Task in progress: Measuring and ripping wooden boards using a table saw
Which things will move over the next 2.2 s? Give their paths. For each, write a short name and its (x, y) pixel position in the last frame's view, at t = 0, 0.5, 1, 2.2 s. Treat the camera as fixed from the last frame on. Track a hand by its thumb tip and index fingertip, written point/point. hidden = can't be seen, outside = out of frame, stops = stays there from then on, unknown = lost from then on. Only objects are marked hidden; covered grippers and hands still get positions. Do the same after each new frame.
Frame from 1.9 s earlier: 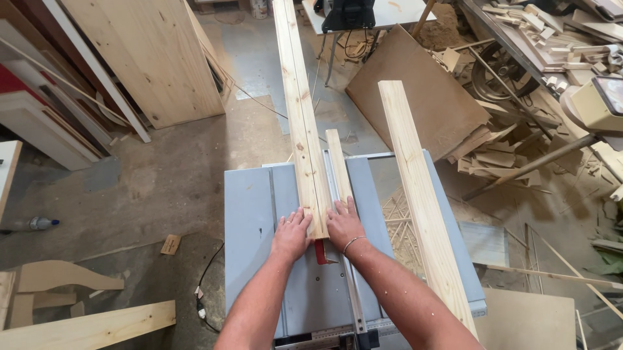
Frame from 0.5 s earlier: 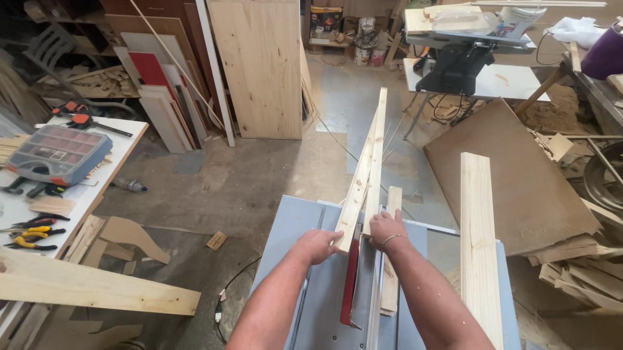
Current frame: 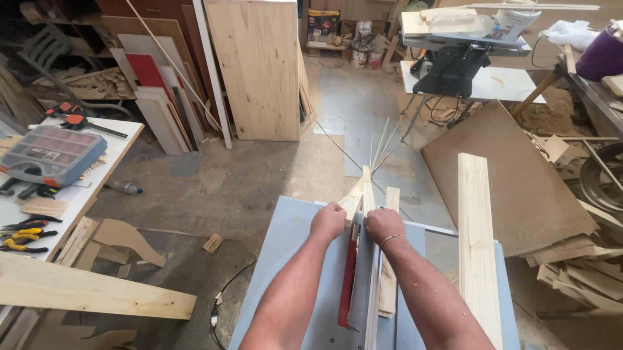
long knotty pine board: (353, 198) (341, 200) (320, 212) (315, 253)
long narrow pine strip: (369, 194) (398, 172) (419, 219) (431, 332)
left hand: (344, 212)/(344, 213) (302, 217)/(308, 215) (265, 267)/(273, 263) outside
right hand: (370, 221)/(373, 223) (412, 178)/(418, 180) (483, 295)/(482, 287) outside

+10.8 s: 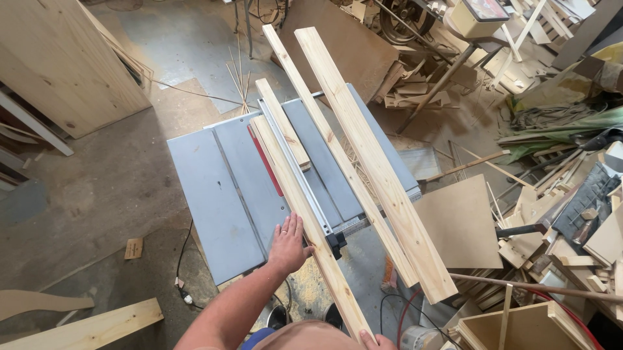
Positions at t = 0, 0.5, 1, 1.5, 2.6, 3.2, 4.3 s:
long knotty pine board: (310, 226) (308, 219) (304, 211) (299, 201) (292, 187) (287, 179) (284, 165)
left hand: (315, 248)/(301, 217) (313, 243)/(300, 213) (313, 242)/(301, 212) (316, 249)/(304, 218) (321, 253)/(304, 220) (326, 266)/(309, 231) (326, 254)/(303, 222)
right hand: (361, 327)/(378, 345) (361, 320)/(379, 339) (357, 311)/(375, 329) (351, 300)/(368, 318) (341, 280)/(359, 296) (335, 269)/(353, 285) (325, 254)/(350, 255)

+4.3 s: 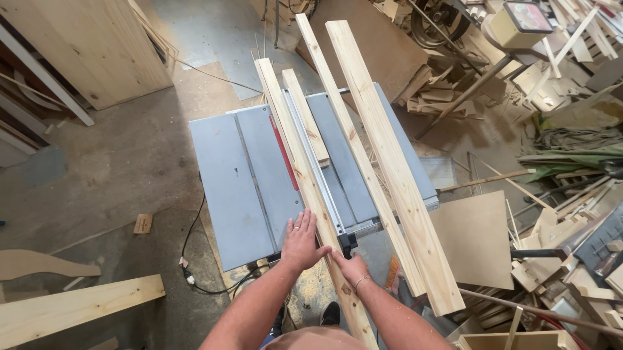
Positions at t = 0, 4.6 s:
long knotty pine board: (299, 156) (298, 170)
left hand: (333, 251)/(313, 215) (317, 221)/(307, 197)
right hand: (331, 250)/(355, 254) (360, 325)/(367, 349)

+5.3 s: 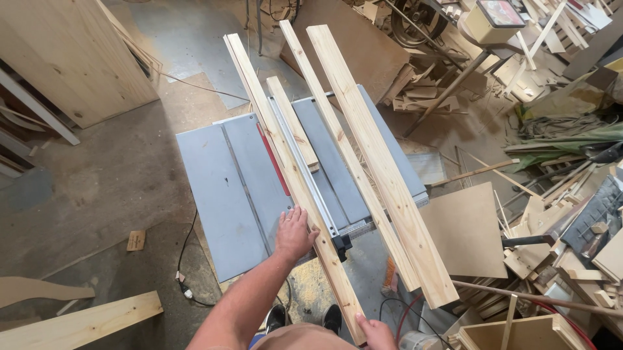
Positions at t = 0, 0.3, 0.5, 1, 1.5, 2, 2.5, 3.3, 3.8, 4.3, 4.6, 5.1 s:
long knotty pine board: (288, 170) (285, 165) (283, 160) (281, 153) (280, 149) (282, 148) (279, 139) (277, 132) (279, 137) (281, 139) (282, 139) (277, 136)
left hand: (319, 232)/(306, 209) (319, 236)/(307, 212) (318, 237)/(308, 213) (321, 242)/(308, 214) (331, 260)/(314, 227) (341, 278)/(323, 238) (345, 287)/(324, 241) (339, 278)/(321, 235) (336, 274)/(319, 230) (335, 272)/(318, 228) (332, 268)/(317, 229) (327, 264)/(314, 227)
right hand: (356, 313)/(368, 334) (353, 303)/(368, 325) (352, 299)/(364, 320) (346, 289)/(356, 309) (344, 279)/(350, 297) (343, 270)/(355, 273) (339, 262)/(353, 263) (335, 258)/(351, 254) (333, 274)/(322, 243) (330, 256)/(319, 236) (334, 261)/(320, 235) (327, 255)/(316, 231)

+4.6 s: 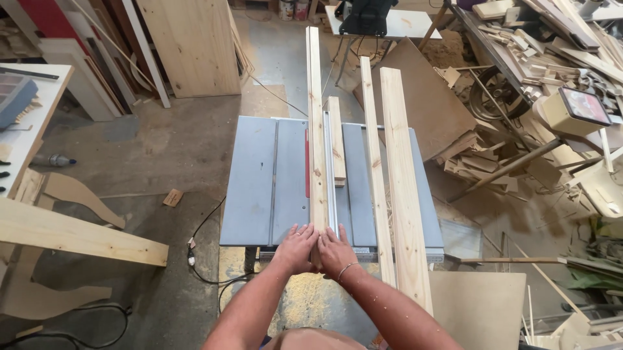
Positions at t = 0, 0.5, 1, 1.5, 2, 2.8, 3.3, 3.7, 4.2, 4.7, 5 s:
long knotty pine board: (316, 139) (312, 135) (311, 131) (310, 127) (309, 119) (307, 105) (305, 104) (308, 100) (307, 93) stops
left hand: (316, 273)/(317, 232) (313, 267)/(315, 229) (311, 261)/(313, 225) (310, 255)/(311, 223) (308, 235)/(312, 218) (307, 219)/(311, 208) (300, 236)/(302, 205) (276, 232)/(276, 206) stops
right hand: (320, 265)/(317, 237) (316, 256)/(314, 231) (315, 248)/(312, 226) (316, 235)/(310, 222) (316, 226)/(310, 215) (317, 217)/(312, 205) (316, 218)/(315, 198) (318, 222)/(318, 196) (318, 204)/(316, 189) (318, 201)/(318, 186) (318, 199)/(318, 183)

